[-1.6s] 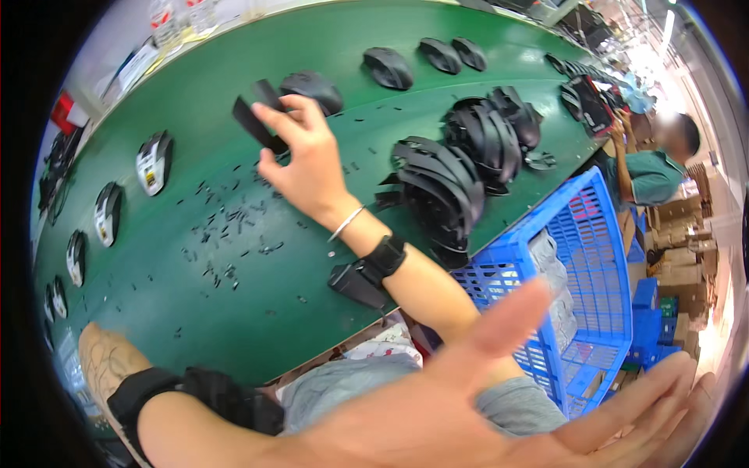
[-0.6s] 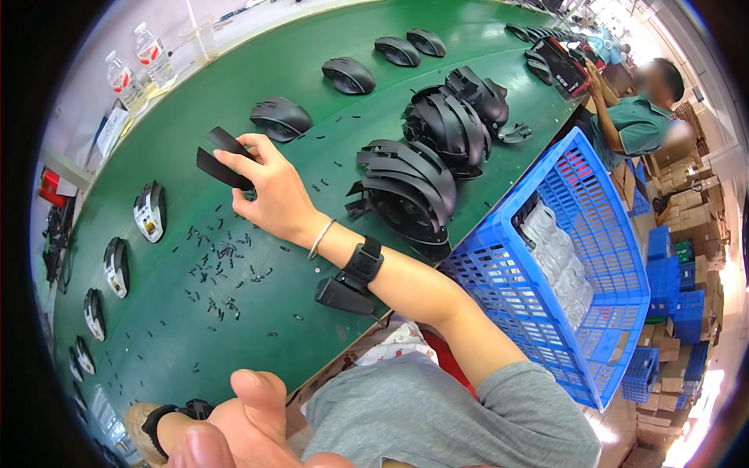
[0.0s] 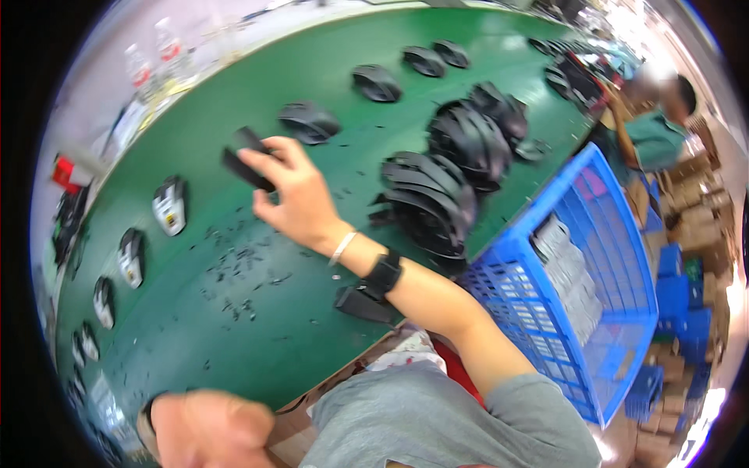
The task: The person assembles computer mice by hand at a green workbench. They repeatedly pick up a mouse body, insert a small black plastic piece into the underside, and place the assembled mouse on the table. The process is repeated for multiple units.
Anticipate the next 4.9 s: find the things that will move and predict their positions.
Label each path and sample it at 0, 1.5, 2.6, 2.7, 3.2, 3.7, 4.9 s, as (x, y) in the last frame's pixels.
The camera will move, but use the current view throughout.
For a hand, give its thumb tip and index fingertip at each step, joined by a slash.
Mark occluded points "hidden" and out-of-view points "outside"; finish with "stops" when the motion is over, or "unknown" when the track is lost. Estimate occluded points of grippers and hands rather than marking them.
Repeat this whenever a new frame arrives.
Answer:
black and silver mouse body: (170, 205) (220, 212) (199, 207) (199, 205) (201, 210) (219, 205) (223, 148)
black mouse top cover: (254, 161) (173, 218) (190, 197) (191, 195) (195, 199) (213, 190) (226, 141)
left hand: (254, 370)/(285, 442) (206, 182)/(231, 178) (233, 196)/(213, 180) (228, 195)/(209, 178) (230, 194)/(219, 179) (185, 186)/(232, 184) (365, 177)/(364, 154)
right hand: (285, 187)/(272, 148) (256, 222)/(252, 177) (255, 203)/(258, 168) (263, 185)/(262, 181) (269, 178)/(267, 188) (278, 168)/(265, 186) (284, 178)/(286, 162)

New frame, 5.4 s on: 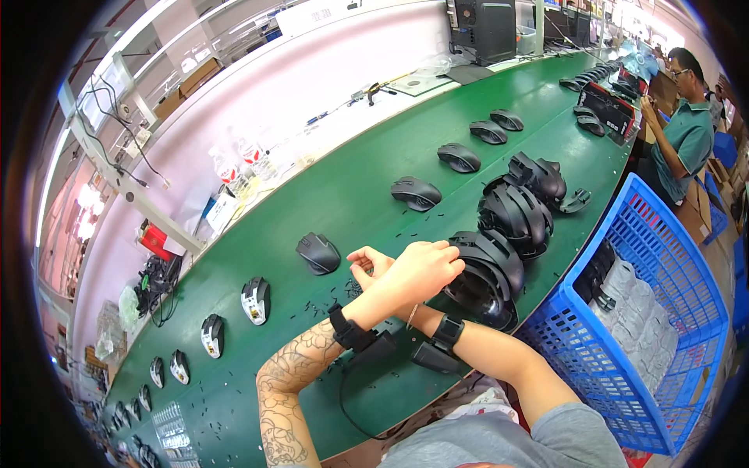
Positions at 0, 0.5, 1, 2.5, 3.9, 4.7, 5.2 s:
black and silver mouse body: (255, 300) (255, 300) (255, 300) (268, 281) (324, 285) (314, 286) (325, 286)
black mouse top cover: (477, 260) (447, 258) (429, 241) (337, 279) (326, 278) (312, 277) (322, 277)
left hand: (450, 277)/(447, 270) (424, 256)/(418, 253) (391, 243)/(389, 241) (282, 286)/(248, 279) (334, 286)/(309, 272) (291, 282)/(299, 272) (278, 277)/(305, 277)
right hand: (352, 266)/(351, 258) (354, 270)/(351, 262) (367, 246)/(354, 252) (340, 294)/(332, 273) (338, 305)/(330, 265) (344, 271)/(346, 282) (356, 260)/(345, 278)

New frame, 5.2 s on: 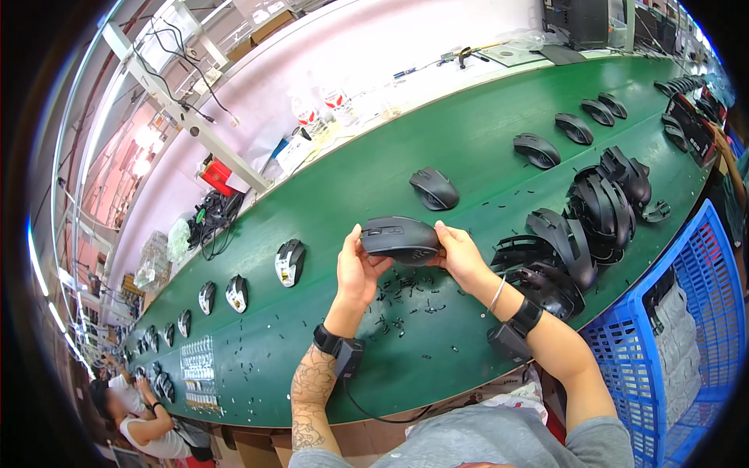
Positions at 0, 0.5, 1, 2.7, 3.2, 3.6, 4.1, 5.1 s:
black and silver mouse body: (400, 243) (409, 232) (393, 213) (423, 193) stops
black and silver mouse body: (289, 262) (289, 262) (289, 262) (289, 262) (289, 262) (289, 262) (318, 235) (370, 247)
black mouse top cover: (400, 234) (409, 222) (395, 208) (425, 189) stops
black mouse top cover: hidden hidden hidden (399, 245) (416, 241) (413, 244) (411, 247) (393, 249)
left hand: (350, 227)/(378, 231) (404, 241)/(414, 253) (363, 216)/(359, 222) (373, 226)/(370, 213) (389, 231)/(395, 235) (342, 224)/(330, 221) (336, 244)/(301, 237) (348, 238)/(379, 230)
right hand: (436, 222)/(421, 238) (443, 223)/(426, 236) (431, 226)/(418, 232) (415, 239)/(426, 203) (415, 258)/(417, 216) (413, 261)/(410, 229) (415, 267)/(404, 246) (400, 279)/(405, 233)

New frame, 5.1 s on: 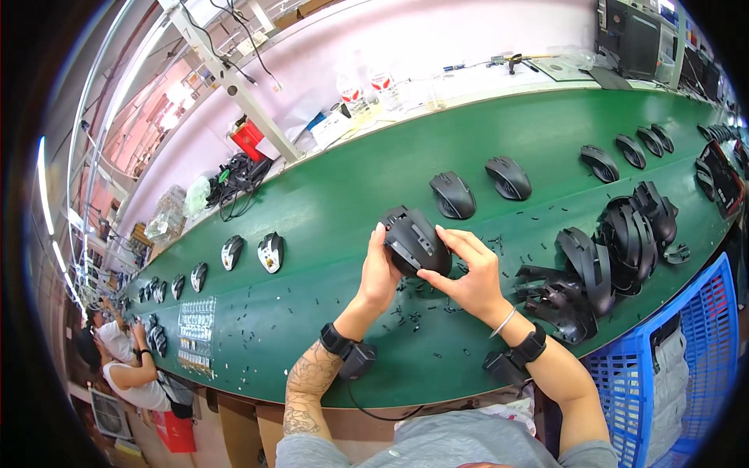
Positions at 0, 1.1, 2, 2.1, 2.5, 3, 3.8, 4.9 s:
black and silver mouse body: (411, 242) (406, 246) (428, 238) (432, 236) (412, 205) (453, 195) stops
black mouse top cover: (423, 242) (408, 237) (428, 227) (432, 226) (414, 201) (456, 192) stops
black mouse top cover: hidden hidden hidden hidden hidden hidden (523, 227) (433, 236)
left hand: (378, 223)/(409, 219) (408, 247)/(397, 225) (382, 226)/(424, 246) (403, 233)/(431, 254) (386, 208)/(394, 224) (502, 246)/(493, 232) (501, 209)/(501, 207) (420, 237)/(415, 211)
right hand: (424, 274)/(438, 228) (444, 244)/(435, 256) (463, 231)/(444, 244) (465, 231)/(446, 245) (447, 238)/(436, 238) (454, 243)/(450, 235) (444, 243)/(441, 242) (425, 266)/(453, 214)

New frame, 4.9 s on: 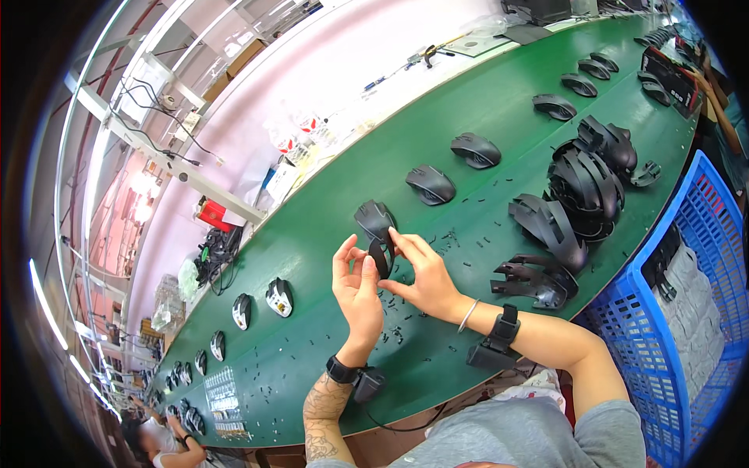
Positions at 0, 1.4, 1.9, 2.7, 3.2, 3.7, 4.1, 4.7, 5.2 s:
black and silver mouse body: (279, 297) (281, 276) (351, 268) (373, 273) (352, 276) (357, 276) (360, 279) (373, 261) (362, 238)
black mouse top cover: (382, 254) (385, 266) (376, 262) (370, 268) (350, 270) (355, 267) (359, 272) (370, 251) (364, 234)
left hand: (369, 259)/(358, 237) (299, 274)/(270, 274) (336, 259)/(346, 252) (380, 275)/(366, 263) (358, 275)/(344, 260) (344, 272)/(350, 260) (313, 267)/(345, 260) (356, 267)/(385, 270) (349, 240)/(354, 249)
right hand: (385, 283)/(393, 228) (398, 283)/(379, 268) (392, 279)/(387, 233) (389, 291)/(386, 255) (394, 262)/(392, 278) (396, 259)/(402, 278) (397, 252)/(389, 270) (417, 241)/(402, 259) (404, 249)/(397, 260)

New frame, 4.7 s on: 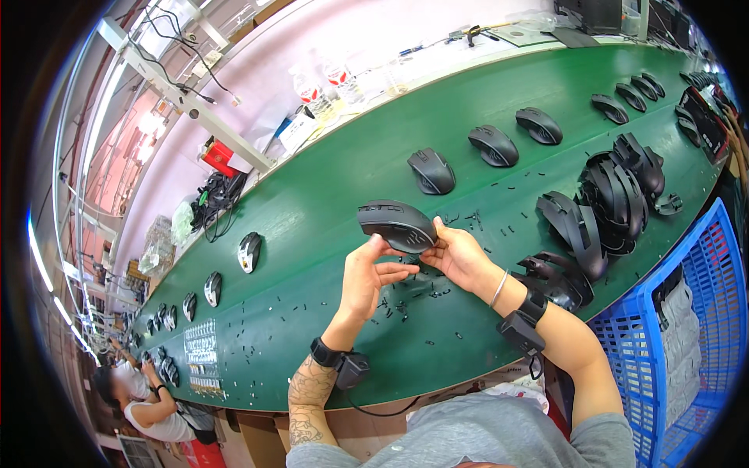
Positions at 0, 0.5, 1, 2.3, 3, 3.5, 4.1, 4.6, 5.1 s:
black and silver mouse body: (397, 229) (379, 203) (408, 191) stops
black and silver mouse body: (249, 252) (249, 252) (249, 252) (249, 252) (249, 252) (260, 241) (317, 221) (367, 235) (386, 240)
black mouse top cover: (397, 218) (382, 198) (410, 187) stops
black mouse top cover: hidden hidden hidden (396, 242) (404, 237) (398, 238) (410, 227) (408, 224) (403, 230)
left hand: (371, 232)/(400, 241) (362, 203)/(365, 213) (508, 245)/(498, 231) (360, 231)/(367, 229) (360, 219)/(369, 223) (269, 236)/(249, 244) (297, 209)/(315, 202) (348, 216)/(369, 211) (396, 240)/(382, 220)
right hand: (437, 217)/(418, 233) (423, 222)/(412, 233) (432, 226)/(424, 224) (401, 275)/(396, 215) (412, 259)/(399, 215) (408, 263)/(393, 237) (418, 248)/(416, 207) (403, 254)/(419, 210) (402, 263)/(413, 222)

